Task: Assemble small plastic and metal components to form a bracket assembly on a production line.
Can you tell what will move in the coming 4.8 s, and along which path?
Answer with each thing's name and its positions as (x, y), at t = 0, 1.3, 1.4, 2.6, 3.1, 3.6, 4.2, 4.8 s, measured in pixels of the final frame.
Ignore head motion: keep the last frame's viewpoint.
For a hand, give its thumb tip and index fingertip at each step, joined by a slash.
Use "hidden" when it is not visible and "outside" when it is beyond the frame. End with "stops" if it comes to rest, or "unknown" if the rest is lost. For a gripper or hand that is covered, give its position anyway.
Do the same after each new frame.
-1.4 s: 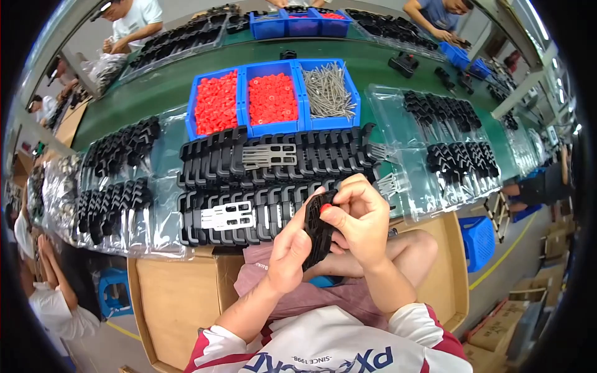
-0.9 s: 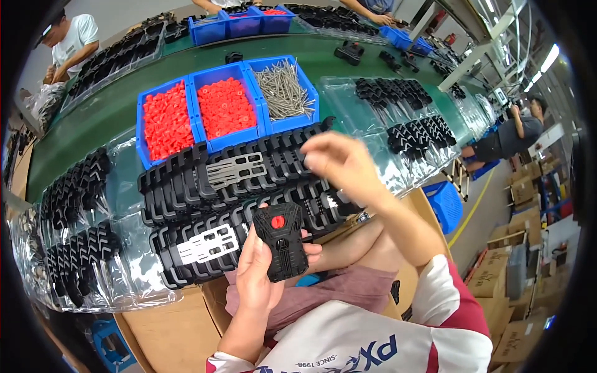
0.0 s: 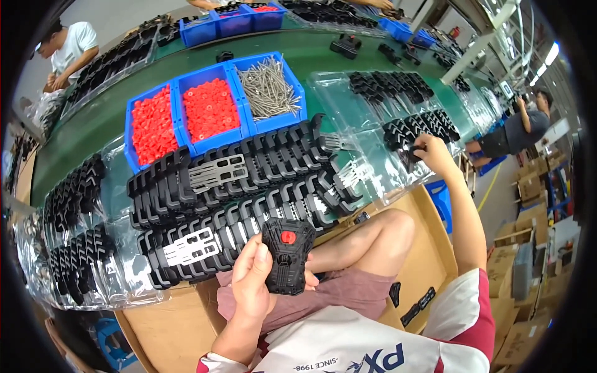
black plastic holder base with red insert: (287, 256) (299, 229) (299, 229) (294, 245) (211, 322) (71, 263) (123, 303) (286, 265)
black corner arm with slotted metal strip: (416, 154) (318, 200) (317, 200) (325, 218) (241, 294) (82, 253) (134, 277) (293, 228)
black corner arm with slotted metal strip: hidden hidden hidden hidden hidden hidden (82, 288) (333, 185)
left hand: (259, 250)/(280, 236) (282, 229)/(289, 205) (281, 229)/(288, 205) (302, 246)/(291, 224) (218, 323)/(197, 304) (75, 265)/(74, 261) (106, 302)/(88, 284) (294, 269)/(277, 236)
right hand: (419, 154)/(418, 146) (337, 187)/(329, 179) (336, 188)/(327, 180) (343, 224)/(312, 176) (338, 287)/(292, 221) (359, 247)/(333, 216) (336, 255)/(318, 239) (349, 206)/(350, 166)

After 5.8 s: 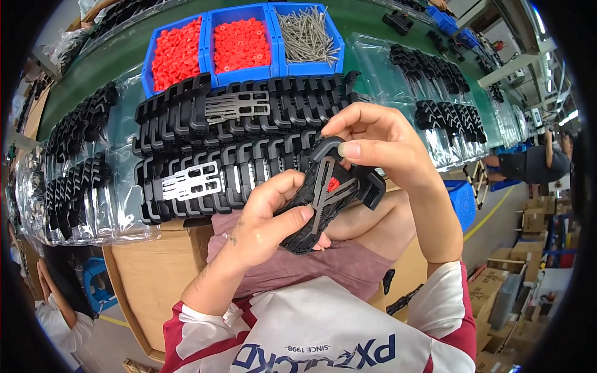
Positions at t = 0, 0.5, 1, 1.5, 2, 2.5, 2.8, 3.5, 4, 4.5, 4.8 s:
black plastic holder base with red insert: (315, 207) (307, 209) (242, 236) (210, 206) (254, 165) (276, 163) (285, 161) (276, 159) (283, 152) (324, 158) (357, 161)
black corner arm with slotted metal strip: (362, 188) (351, 189) (271, 198) (215, 150) (257, 105) (284, 94) (300, 91) (292, 85) (299, 73) (348, 87) (376, 111)
black corner arm with slotted metal strip: (326, 160) (315, 162) (228, 194) (172, 167) (211, 119) (230, 109) (240, 105) (229, 100) (234, 90) (256, 83) (308, 97)
black bottom clamp with slotted metal plate: (226, 107) (226, 107) (226, 107) (245, 90) (323, 201) (292, 190) (296, 190) (288, 193) (295, 189) (365, 233) (461, 231)
left hand: (313, 212)/(318, 193) (313, 212)/(310, 202) (235, 219)/(243, 218) (195, 189)/(205, 178) (235, 148)/(244, 142) (255, 139)/(265, 136) (254, 156)/(261, 135) (275, 197)/(266, 145) (281, 191)/(271, 143) (303, 122)/(306, 105) (351, 136)/(345, 120)
right hand: (348, 152)/(328, 135) (333, 166)/(316, 140) (225, 132)/(216, 132) (251, 100)/(246, 76) (337, 235)/(343, 225) (313, 223)/(317, 216) (319, 221)/(323, 213) (318, 229)/(322, 211) (306, 238)/(304, 223) (376, 268)/(387, 278) (475, 248)/(477, 241)

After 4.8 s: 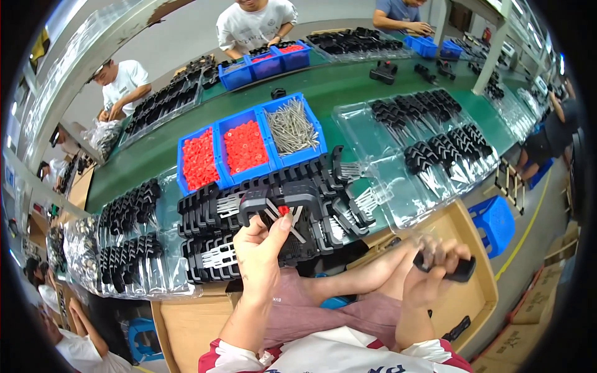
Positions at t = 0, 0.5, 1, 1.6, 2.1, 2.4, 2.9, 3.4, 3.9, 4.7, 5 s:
black plastic holder base with red insert: (294, 233) (308, 218) (306, 221) (295, 231) (289, 235) (298, 238) (274, 241) (259, 245) (264, 245) (281, 252) (279, 252)
black corner arm with slotted metal strip: (302, 200) (292, 179) (287, 185) (273, 199) (267, 204) (281, 204) (273, 200) (250, 197) (262, 199) (286, 203) (287, 205)
black corner arm with slotted metal strip: (257, 205) (275, 189) (275, 191) (259, 206) (250, 210) (262, 209) (239, 214) (218, 209) (227, 213) (246, 216) (246, 215)
black bottom clamp with slotted metal plate: (440, 261) (388, 253) (373, 240) (365, 235) (363, 233) (368, 241) (389, 267) (275, 268) (274, 271) (288, 278) (285, 282)
left hand: (285, 220)/(283, 211) (294, 205)/(298, 194) (291, 206)/(298, 195) (276, 215)/(282, 209) (271, 219)/(276, 213) (280, 224)/(283, 216) (260, 233)/(266, 230) (238, 244)/(248, 243) (264, 264)/(260, 241) (280, 272)/(269, 234) (274, 279)/(243, 222)
right hand: (430, 278)/(440, 270) (388, 254)/(391, 252) (374, 238)/(376, 238) (367, 230)/(366, 231) (367, 228)/(363, 229) (373, 237)/(370, 236) (394, 291)/(407, 261) (284, 289)/(273, 295) (284, 286)/(270, 291) (298, 258)/(291, 216) (284, 264)/(282, 212)

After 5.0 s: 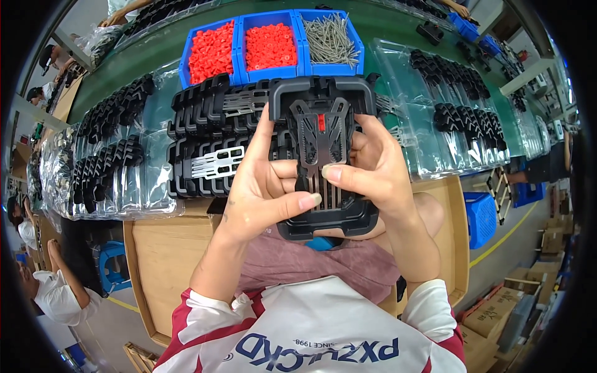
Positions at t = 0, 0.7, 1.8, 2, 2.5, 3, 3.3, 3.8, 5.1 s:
black plastic holder base with red insert: (323, 157) (224, 160) (258, 155) (279, 156) (287, 163) (285, 166) (284, 170) (285, 172) (279, 167)
black corner arm with slotted metal strip: (353, 95) (232, 104) (275, 96) (295, 101) (296, 107) (293, 112) (293, 116) (293, 116) (284, 117)
black corner arm with slotted metal strip: (289, 96) (185, 129) (224, 115) (252, 113) (262, 115) (262, 119) (268, 123) (265, 124) (268, 131)
black bottom clamp with slotted metal plate: (326, 200) (238, 192) (265, 190) (284, 190) (289, 204) (288, 207) (287, 208) (287, 209) (282, 206)
small red plastic gear: hidden hidden (309, 90) (284, 129) (271, 165) (272, 169) (274, 171) (275, 173) (270, 170)
left hand: (308, 195)/(275, 108) (224, 189)/(173, 139) (250, 184)/(204, 125) (268, 186)/(225, 123) (276, 190)/(238, 124) (276, 196)/(240, 128) (278, 201)/(241, 130) (277, 200)/(239, 131) (275, 200)/(227, 131)
right hand: (329, 174)/(336, 105) (261, 105)/(253, 82) (303, 96)/(301, 82) (282, 143)/(283, 121) (277, 179)/(274, 164) (279, 177)/(277, 164) (280, 177)/(278, 166) (276, 183)/(276, 168) (276, 174)/(270, 153)

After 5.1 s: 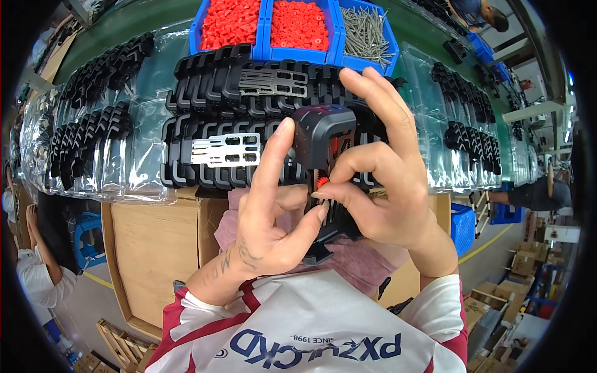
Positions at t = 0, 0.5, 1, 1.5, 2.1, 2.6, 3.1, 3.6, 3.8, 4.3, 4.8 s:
black plastic holder base with red insert: (328, 177) (261, 159) (248, 149) (267, 146) (324, 172) (326, 175) (328, 179) stops
black corner arm with slotted metal strip: (343, 117) (273, 81) (257, 76) (280, 76) (355, 117) (355, 118) (359, 121) (367, 126) (360, 118) (364, 123) (365, 120)
black corner arm with slotted metal strip: (319, 131) (213, 103) (208, 95) (229, 88) (302, 110) (296, 116) (294, 120) (301, 129) (294, 117) (301, 120) (296, 117)
black bottom clamp with slotted metal plate: (328, 226) (276, 202) (264, 185) (277, 186) (327, 214) (331, 220) (336, 222) stops
small red plastic gear: (323, 183) (247, 157) (237, 144) (254, 142) (314, 171) (315, 176) (317, 182) stops
small red plastic gear: hidden hidden hidden hidden (335, 167) (342, 174) (345, 179) stops
left hand: (310, 212)/(269, 122) (252, 187)/(195, 114) (237, 180)/(196, 111) (255, 177)/(216, 108) (309, 198)/(269, 113) (316, 201)/(264, 117) (315, 206)/(259, 120) (315, 209)/(259, 119) (315, 206)/(258, 119) (318, 207)/(263, 119) (317, 204)/(258, 116)
right hand: (325, 187)/(329, 163) (323, 22)/(314, 10) (294, 23)/(292, 18) (344, 46)/(344, 37) (333, 182)/(338, 161) (336, 194)/(341, 162) (343, 194)/(354, 174) (348, 177)/(355, 174) (352, 179)/(360, 170) (345, 196)/(349, 170) (346, 196)/(353, 165)

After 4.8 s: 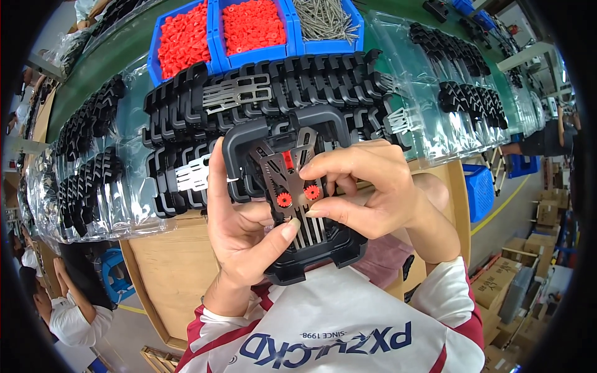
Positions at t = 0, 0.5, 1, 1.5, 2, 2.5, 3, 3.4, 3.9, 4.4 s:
black plastic holder base with red insert: (297, 195) (297, 197) (297, 196) (293, 194) (300, 198) (294, 199) (273, 202) (238, 177) (235, 180) (231, 172)
black corner arm with slotted metal strip: (322, 120) (322, 121) (322, 120) (313, 117) (328, 127) (319, 123) (298, 128) (242, 108) (240, 111) (231, 102)
black corner arm with slotted metal strip: (244, 139) (243, 140) (243, 140) (239, 135) (254, 148) (238, 143) (222, 155) (190, 132) (189, 135) (183, 128)
black bottom clamp with slotted metal plate: (311, 237) (311, 238) (311, 238) (308, 236) (314, 234) (310, 240) (289, 240) (258, 218) (255, 220) (251, 213)
small red plastic gear: (285, 200) (284, 201) (284, 202) (280, 199) (289, 203) (282, 204) (261, 207) (227, 182) (224, 183) (221, 174)
small red plastic gear: (312, 192) (312, 194) (312, 193) (308, 191) (308, 194) (309, 196) (290, 196) (251, 170) (247, 174) (242, 165)
left hand: (286, 223)/(210, 147) (288, 223)/(207, 149) (285, 228)/(210, 149) (285, 224)/(211, 149) (290, 222)/(209, 150) (287, 230)/(212, 152) (267, 231)/(184, 155) (229, 214)/(168, 150) (230, 214)/(171, 147) (225, 209)/(173, 144)
right hand: (315, 209)/(312, 178) (313, 210)/(317, 189) (314, 202)/(310, 188) (321, 200)/(319, 184) (319, 198)/(335, 194) (316, 193)/(337, 199) (306, 190)/(321, 191) (322, 5)/(322, 1) (324, 1)/outside outside

